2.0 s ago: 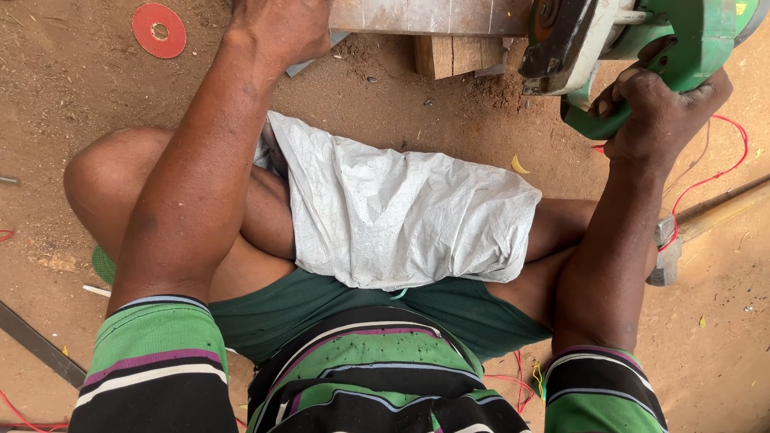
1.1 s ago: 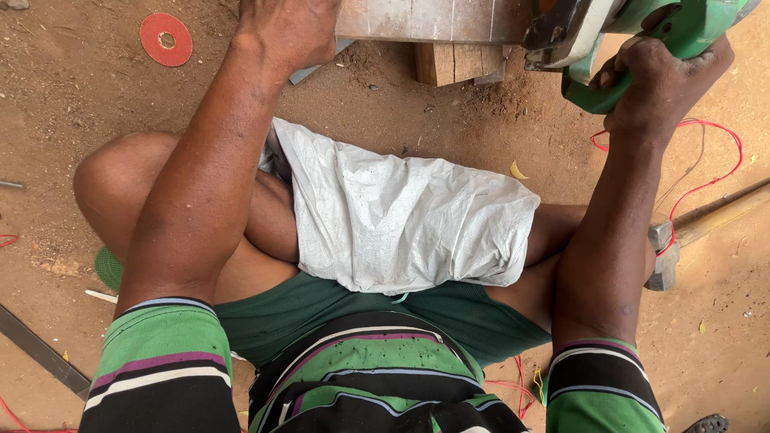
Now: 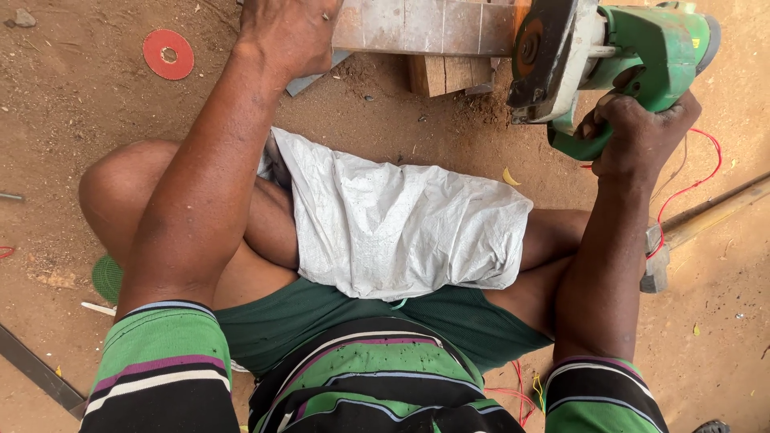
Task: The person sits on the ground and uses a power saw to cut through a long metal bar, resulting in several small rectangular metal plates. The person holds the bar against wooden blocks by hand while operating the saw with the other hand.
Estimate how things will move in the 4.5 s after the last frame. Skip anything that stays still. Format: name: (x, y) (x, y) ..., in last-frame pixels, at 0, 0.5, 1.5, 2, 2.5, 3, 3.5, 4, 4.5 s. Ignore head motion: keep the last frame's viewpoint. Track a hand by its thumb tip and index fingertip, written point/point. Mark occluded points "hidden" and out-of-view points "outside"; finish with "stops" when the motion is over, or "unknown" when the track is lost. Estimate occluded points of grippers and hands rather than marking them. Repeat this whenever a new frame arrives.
green power saw: (611, 63) (613, 60) (617, 41) (616, 36) (634, 39) (626, 86) (616, 52) (597, 59) (570, 64)
long flat metal bar with chalk marks: (391, 25) (393, 32) (392, 26) (391, 26) (410, 72) (403, 1) outside outside outside
left hand: (314, 32)/(320, 9) (314, 39)/(318, 18) (313, 36)/(315, 18) (308, 35)/(315, 19) (335, 68)/(346, 51) outside outside outside outside
right hand: (616, 103)/(614, 88) (616, 93)/(616, 80) (623, 57)/(624, 41) (621, 50)/(622, 41) (626, 68)/(636, 52) (657, 93)/(658, 73) (637, 67)/(636, 47) (631, 67)/(635, 52) (617, 56)/(618, 62)

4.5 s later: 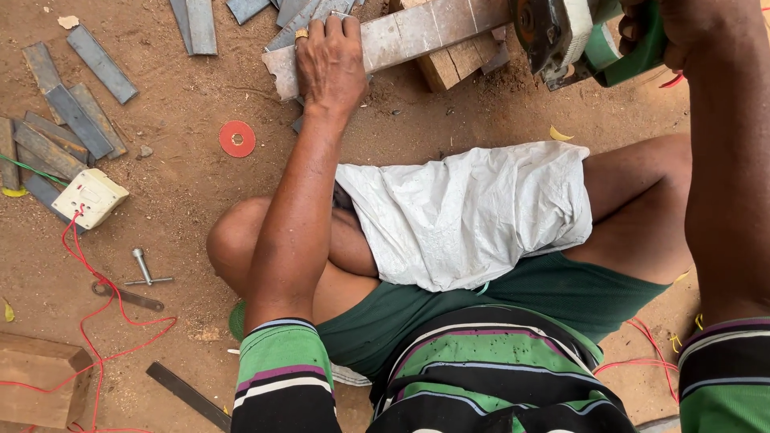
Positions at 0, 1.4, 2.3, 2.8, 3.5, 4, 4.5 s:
green power saw: (584, 30) outside outside outside outside outside outside
long flat metal bar with chalk marks: (395, 38) (392, 30) (394, 25) (393, 21) (392, 13) stops
left hand: (341, 47)/(346, 28) (340, 44)/(345, 22) (341, 38)/(346, 20) (343, 33)/(347, 12) (340, 27)/(344, 9) stops
right hand: (631, 2)/(636, 6) outside outside outside outside outside outside

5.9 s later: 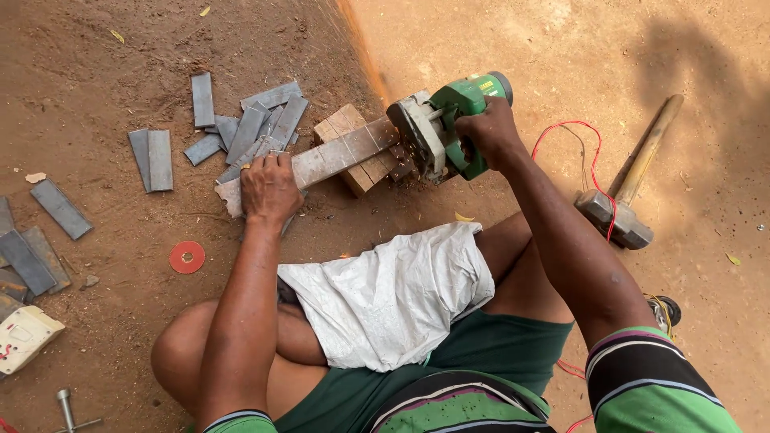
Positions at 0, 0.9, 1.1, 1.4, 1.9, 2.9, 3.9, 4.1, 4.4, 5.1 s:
green power saw: (448, 124) (437, 108) (434, 103) (433, 97) (442, 113) (440, 114) (428, 88) (427, 87) (430, 97) (451, 127)
right hand: (458, 127)/(459, 124) (450, 95)/(454, 94) (448, 89)/(452, 91) (445, 78)/(450, 79) (458, 106)/(459, 105) (454, 101)/(456, 98) (431, 60)/(437, 62) (432, 59)/(439, 61) (444, 78)/(449, 79) (464, 130)/(463, 127)

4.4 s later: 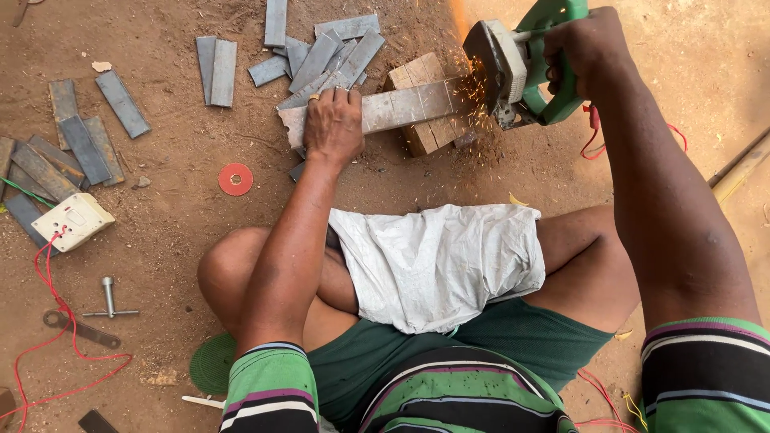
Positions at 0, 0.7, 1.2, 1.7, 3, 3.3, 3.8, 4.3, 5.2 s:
green power saw: (526, 63) (540, 102) (538, 89) (523, 78) (509, 76) (525, 109) (499, 109) (513, 105) (526, 77)
long flat metal bar with chalk marks: (383, 111) (384, 112) (384, 112) (382, 116) (348, 119) (343, 129) (356, 132) (376, 126) (379, 123)
left hand: (343, 115)/(349, 106) (344, 118)/(348, 107) (343, 120)/(347, 107) (344, 123)/(348, 110) (303, 140)/(311, 126) (303, 146)/(309, 130) (322, 152)/(323, 135) (335, 135)/(338, 122) (340, 129)/(343, 119)
right hand: (548, 44)/(553, 46) (553, 107)/(554, 104) (554, 85)/(555, 85) (545, 65)/(551, 61) (508, 55)/(510, 56) (522, 114)/(522, 107) (509, 117)/(512, 111) (539, 96)/(543, 105) (545, 63)/(548, 68)

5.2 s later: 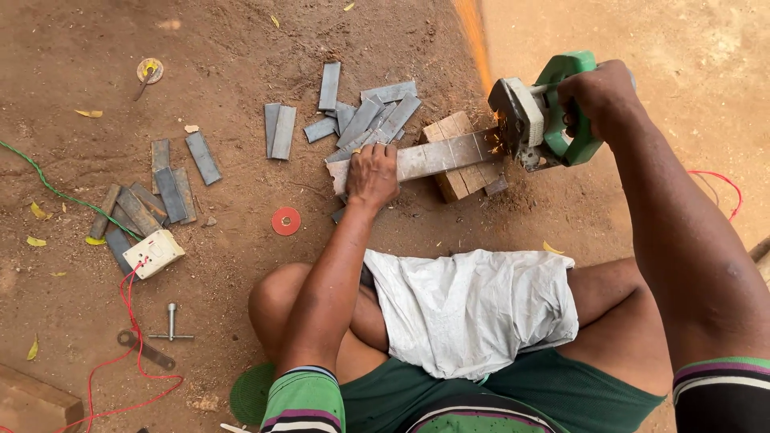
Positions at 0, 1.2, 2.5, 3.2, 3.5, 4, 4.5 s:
green power saw: (547, 111) (553, 140) (551, 124) (542, 123) (540, 114) (537, 128) (538, 120)
right hand: (564, 97)/(567, 101) (564, 145)/(565, 142) (566, 119)/(568, 118) (560, 117)/(561, 117) (556, 103)/(558, 104) (552, 134)/(552, 132) (554, 130)/(552, 125)

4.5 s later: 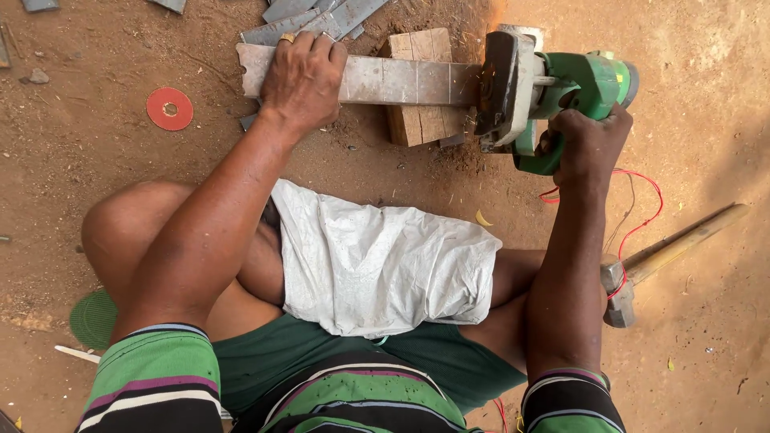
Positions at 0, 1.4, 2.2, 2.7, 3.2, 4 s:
green power saw: (551, 94) (554, 82) (557, 72) (606, 77) (603, 112) (563, 129)
long flat metal bar with chalk marks: (367, 79) (366, 81) (364, 76) (369, 69) (438, 46) (454, 76)
left hand: (321, 70)/(330, 60) (320, 77)/(330, 53) (316, 76)/(327, 49) (320, 69)/(328, 53) (365, 54)/(398, 4) (120, 293)/(113, 282)
right hand: (561, 116)/(562, 107) (562, 104)/(562, 94) (563, 92)/(563, 83) (615, 104)/(616, 85) (610, 137)/(610, 117) (536, 134)/(553, 126)

